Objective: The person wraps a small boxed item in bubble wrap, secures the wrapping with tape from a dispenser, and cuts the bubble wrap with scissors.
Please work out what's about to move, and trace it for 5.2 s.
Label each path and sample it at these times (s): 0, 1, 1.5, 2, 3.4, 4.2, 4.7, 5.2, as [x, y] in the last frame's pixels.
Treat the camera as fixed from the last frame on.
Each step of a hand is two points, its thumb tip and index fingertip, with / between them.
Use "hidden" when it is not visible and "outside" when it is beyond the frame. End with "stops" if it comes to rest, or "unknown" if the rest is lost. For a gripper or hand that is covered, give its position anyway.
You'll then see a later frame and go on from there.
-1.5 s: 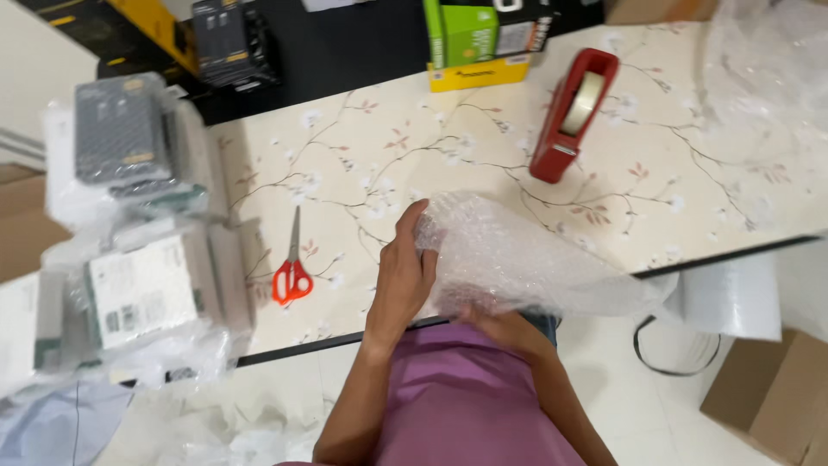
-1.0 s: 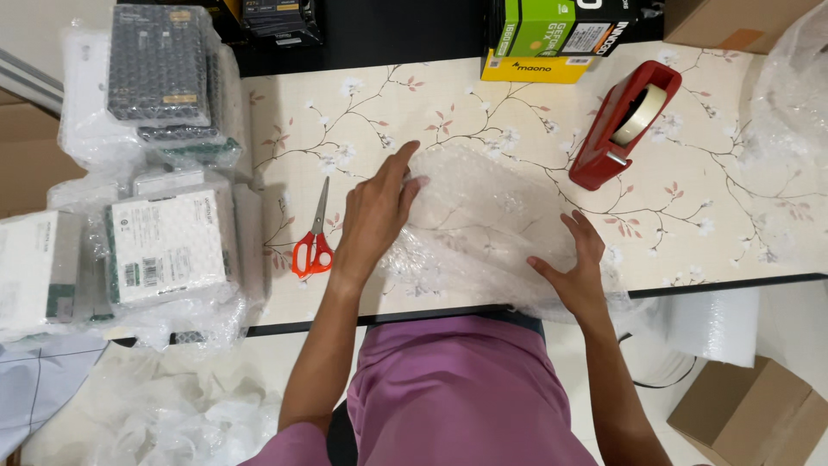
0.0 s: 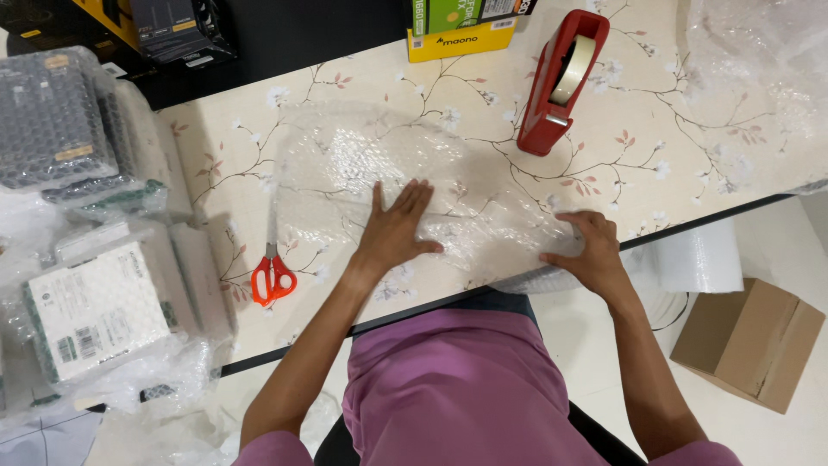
clear bubble wrap sheet: [414, 201] [424, 168] [415, 157] [414, 161] [412, 142] [396, 158] [390, 179] [383, 185]
red tape dispenser: [563, 83] [563, 83] [563, 83] [572, 73] [545, 116] [540, 123] [539, 130] [539, 130]
orange-handled scissors: [272, 264] [272, 264] [272, 264] [272, 264] [272, 264] [272, 264] [272, 264] [290, 263]
left hand: [445, 251]/[434, 187] [420, 248]/[426, 248] [507, 225]/[500, 174] [525, 218]/[507, 172] [517, 199]/[490, 126] [480, 225]/[447, 172] [424, 237]/[390, 202] [281, 279]/[268, 263]
right hand: [546, 259]/[557, 219] [561, 184]/[569, 176] [548, 150]/[579, 125] [523, 138]/[595, 98] [511, 172]/[561, 142] [505, 185]/[566, 152] [510, 201]/[581, 149] [458, 287]/[459, 267]

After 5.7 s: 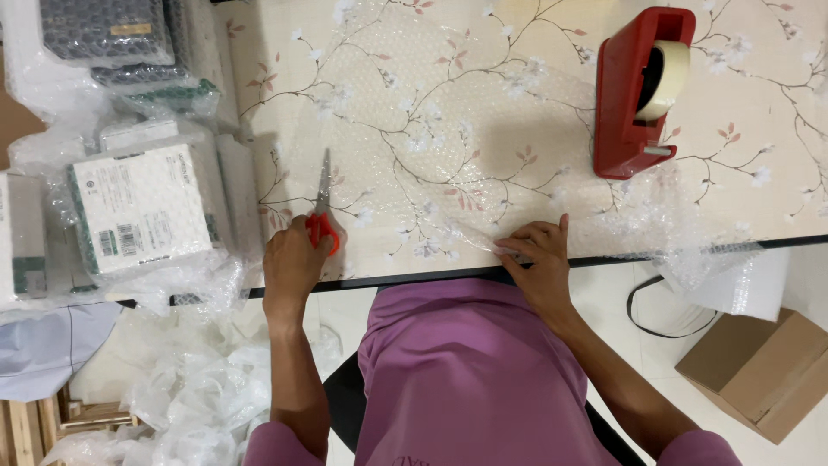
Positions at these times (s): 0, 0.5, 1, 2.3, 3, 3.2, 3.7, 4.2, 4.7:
clear bubble wrap sheet: [446, 123] [477, 134] [458, 139] [446, 144] [446, 145] [447, 144] [446, 143] [446, 140] [450, 123]
orange-handled scissors: [322, 215] [456, 316] [471, 316] [487, 292] [491, 286] [494, 272] [507, 252] [521, 218] [536, 178]
left hand: [324, 240]/[304, 227] [455, 349]/[455, 316] [468, 347]/[463, 330] [477, 316]/[478, 310] [482, 314]/[482, 307] [485, 300]/[484, 292] [497, 275]/[496, 267] [508, 239]/[510, 235] [519, 200]/[518, 197]
right hand: [498, 249]/[497, 242] [504, 247]/[505, 243] [498, 251]/[502, 251] [513, 249]/[512, 255] [518, 247]/[518, 252] [510, 255]/[514, 262] stops

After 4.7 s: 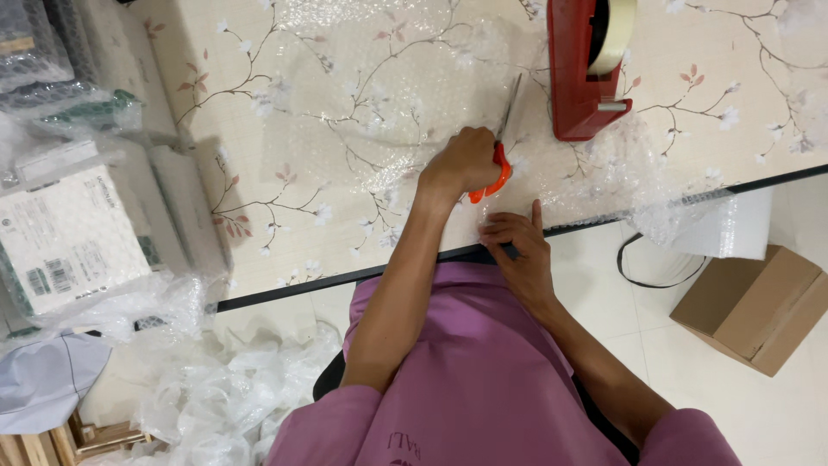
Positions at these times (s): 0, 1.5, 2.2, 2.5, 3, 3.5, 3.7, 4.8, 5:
clear bubble wrap sheet: [401, 101] [407, 77] [407, 77] [407, 77] [401, 79] [381, 113] [386, 127] stops
orange-handled scissors: [499, 149] [409, 205] [335, 217] [326, 222] [264, 212] [248, 223] stops
left hand: [486, 173]/[486, 169] [411, 242]/[413, 216] [313, 245]/[323, 213] [309, 257]/[313, 221] [283, 238]/[258, 222] [301, 173]/[282, 147] [376, 164]/[349, 127] outside outside
right hand: [480, 236]/[483, 241] [487, 251]/[485, 228] [581, 144]/[655, 103] [583, 146]/[650, 124] [389, 136]/[406, 88] [428, 134]/[417, 93] [417, 154]/[405, 101] outside outside

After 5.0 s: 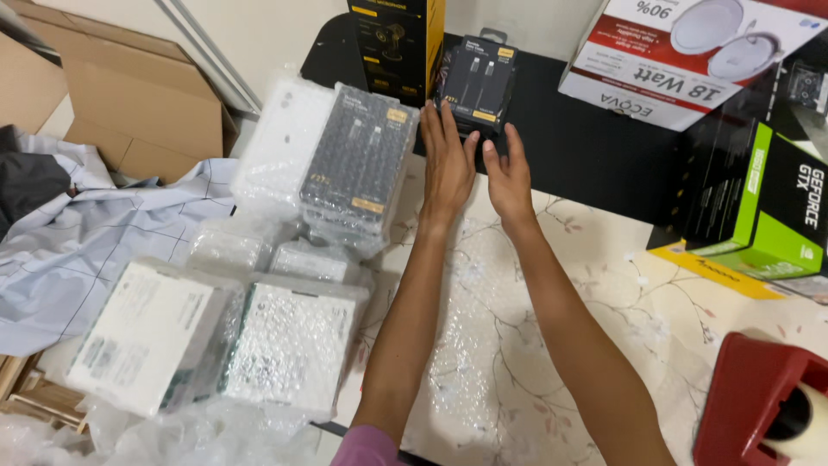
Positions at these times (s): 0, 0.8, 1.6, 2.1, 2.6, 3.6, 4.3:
clear bubble wrap sheet: [530, 324] [530, 324] [530, 324] [530, 324] [516, 324] [555, 327] [541, 342]
small dark cable box: [477, 80] [548, 146] [542, 345] [538, 341] [537, 332] [531, 322] [531, 326]
left hand: [479, 134]/[444, 101] [529, 201]/[528, 175] [520, 382]/[519, 367] [518, 382]/[517, 366] [444, 296]/[430, 288] [579, 397]/[576, 381] [573, 303]/[569, 273]
right hand: [488, 143]/[508, 124] [565, 196]/[567, 180] [544, 378]/[546, 369] [542, 378]/[548, 365] [535, 355]/[548, 337] [588, 337]/[569, 326] [565, 335]/[577, 319]

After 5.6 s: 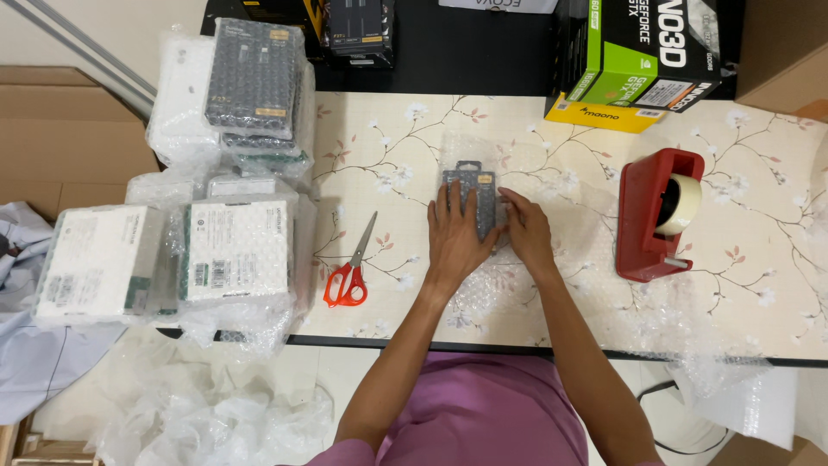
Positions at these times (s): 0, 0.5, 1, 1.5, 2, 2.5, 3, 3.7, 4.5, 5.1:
clear bubble wrap sheet: [492, 227] [486, 225] [485, 227] [495, 226] [493, 228] [491, 230] [484, 228] [474, 224] [472, 226] [476, 219]
left hand: [502, 228]/[475, 193] [489, 233]/[467, 190] [491, 231]/[487, 199] [489, 228]/[488, 210] [490, 227]/[486, 210] [483, 228]/[488, 217] [481, 225]/[494, 198] [442, 231]/[445, 189] [449, 222]/[444, 210] [470, 234]/[473, 201]
right hand: [506, 206]/[495, 191] [504, 214]/[492, 196] [498, 217]/[488, 200] [551, 207]/[574, 190] [553, 204]/[557, 208] [551, 193]/[553, 193] [515, 185]/[521, 180] [468, 198]/[474, 188] [479, 207]/[478, 191] [480, 220]/[494, 207]

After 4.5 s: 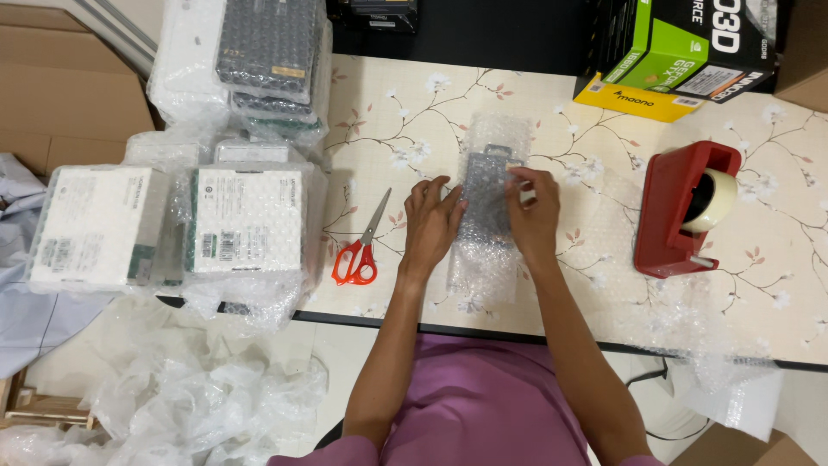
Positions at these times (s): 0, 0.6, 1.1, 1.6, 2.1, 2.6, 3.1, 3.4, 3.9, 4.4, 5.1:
clear bubble wrap sheet: [489, 210] [498, 203] [511, 200] [505, 199] [499, 206] [493, 216] [489, 215] [492, 215] [494, 213] [499, 213] [501, 206]
small dark cable box: [488, 194] [498, 194] [511, 200] [504, 193] [497, 197] [493, 203] [488, 205] [490, 205] [495, 203] [497, 214] [498, 212]
left hand: [466, 204]/[461, 191] [492, 219]/[498, 185] [512, 247]/[513, 191] [520, 266]/[511, 202] [532, 271]/[523, 214] [484, 234]/[497, 224] [455, 259]/[483, 255] [453, 267]/[484, 255] [470, 257]/[488, 249] [469, 260]/[484, 257] [495, 244]/[496, 224]
right hand: [499, 190]/[499, 174] [501, 204]/[514, 192] [519, 197]/[518, 182] [513, 206]/[521, 186] [523, 211]/[531, 187] [512, 217]/[524, 203] [533, 246]/[521, 236] [540, 253]/[528, 236] [520, 262]/[520, 252] [512, 275]/[507, 265] [507, 251]/[522, 244]

